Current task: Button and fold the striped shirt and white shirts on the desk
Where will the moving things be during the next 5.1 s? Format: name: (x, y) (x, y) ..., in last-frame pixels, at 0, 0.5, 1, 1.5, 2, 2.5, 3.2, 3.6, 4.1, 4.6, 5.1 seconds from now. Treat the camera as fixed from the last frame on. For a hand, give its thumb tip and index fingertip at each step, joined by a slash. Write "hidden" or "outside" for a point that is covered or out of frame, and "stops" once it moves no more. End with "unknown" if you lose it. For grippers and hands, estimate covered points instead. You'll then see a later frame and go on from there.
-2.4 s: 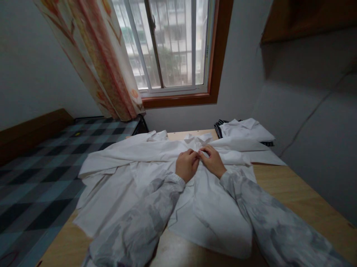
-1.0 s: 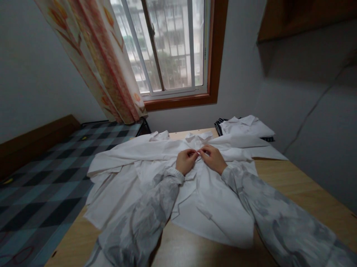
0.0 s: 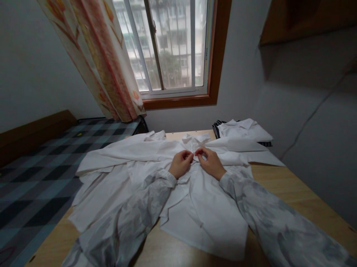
left hand: (194, 155)/(194, 158) (194, 155)/(194, 158) (197, 156)/(195, 158) (194, 156)/(195, 158) (194, 155)/(195, 157) (196, 159)/(195, 157) (191, 151)/(191, 150) (192, 163)/(192, 154) (190, 156)/(190, 152) (192, 160)/(192, 162) (189, 163)/(187, 164)
right hand: (197, 155)/(196, 155) (196, 156)/(197, 158) (196, 157)/(195, 159) (195, 156)/(195, 159) (196, 155)/(197, 158) (196, 156)/(196, 158) (200, 155)/(199, 151) (202, 161)/(202, 160) (208, 149)/(207, 146) (201, 157)/(204, 155) (205, 155)/(207, 157)

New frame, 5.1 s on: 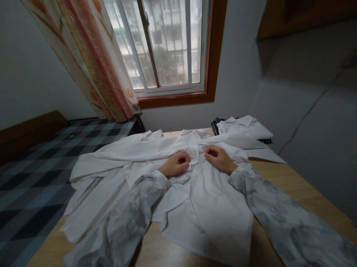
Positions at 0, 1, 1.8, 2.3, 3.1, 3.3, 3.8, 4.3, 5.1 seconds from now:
left hand: (189, 164)/(187, 165) (199, 167)/(193, 164) (191, 162)/(190, 164) (195, 164)/(193, 165) (196, 162)/(194, 167) (195, 161)/(194, 165) stops
right hand: (205, 155)/(208, 157) (205, 159)/(205, 160) (198, 164)/(198, 163) (198, 161)/(197, 162) (197, 164)/(193, 164) (197, 165)/(194, 166) (197, 164)/(195, 161) stops

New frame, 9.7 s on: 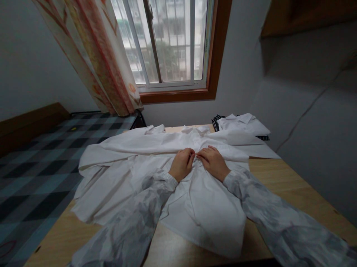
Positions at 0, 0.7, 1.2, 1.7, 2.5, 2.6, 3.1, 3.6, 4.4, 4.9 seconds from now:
white button-up shirt: (194, 171) (193, 170) (193, 167) (193, 164) (197, 149) stops
left hand: (194, 156)/(196, 156) (196, 156)/(195, 152) (164, 135)/(158, 132) (151, 132)/(147, 134) (160, 129)/(156, 128) (167, 131)/(163, 128) (195, 151)/(194, 151) stops
right hand: (198, 156)/(196, 159) (197, 154)/(197, 152) (231, 137)/(232, 129) (242, 123)/(241, 124) unknown

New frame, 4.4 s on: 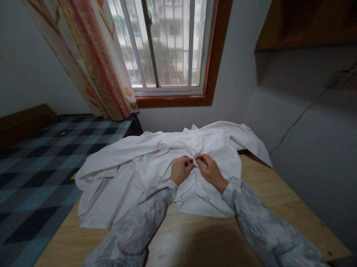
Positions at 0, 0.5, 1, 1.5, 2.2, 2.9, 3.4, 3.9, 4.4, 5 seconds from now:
left hand: (194, 164)/(196, 164) (195, 163)/(196, 163) (195, 163)/(196, 162) (195, 160)/(195, 162) (196, 159)/(195, 162) (196, 161)/(195, 161) (193, 160)/(193, 157) (189, 175)/(190, 174) (196, 178)/(194, 179) (195, 178)/(195, 179)
right hand: (197, 162)/(195, 160) (197, 162)/(194, 161) (197, 162)/(197, 159) (197, 162)/(196, 160) (198, 162)/(196, 163) (198, 162)/(196, 164) (204, 170)/(201, 165) (202, 181)/(204, 182) (199, 175)/(202, 179) (197, 179)/(194, 177)

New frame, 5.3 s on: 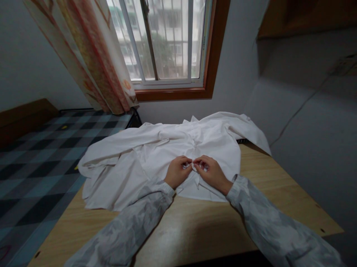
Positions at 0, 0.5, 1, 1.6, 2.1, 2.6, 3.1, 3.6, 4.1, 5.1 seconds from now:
white button-up shirt: (195, 149) (195, 149) (195, 149) (195, 150) (195, 149) (195, 149) (196, 149) (196, 149) (195, 150) (188, 152)
left hand: (194, 165)/(195, 165) (195, 166)/(196, 166) (196, 165)/(197, 166) (195, 162)/(195, 164) (194, 162)/(194, 166) (194, 161)/(193, 166) (194, 163)/(193, 164) (194, 163)/(194, 165) (192, 165)/(191, 165) (163, 176)/(163, 177)
right hand: (195, 164)/(194, 164) (197, 162)/(197, 162) (196, 163)/(196, 163) (196, 163)/(195, 164) (197, 165)/(194, 166) (198, 166)/(193, 167) (198, 165)/(195, 168) (198, 164)/(196, 167) (205, 163)/(202, 161) (255, 137)/(253, 137)

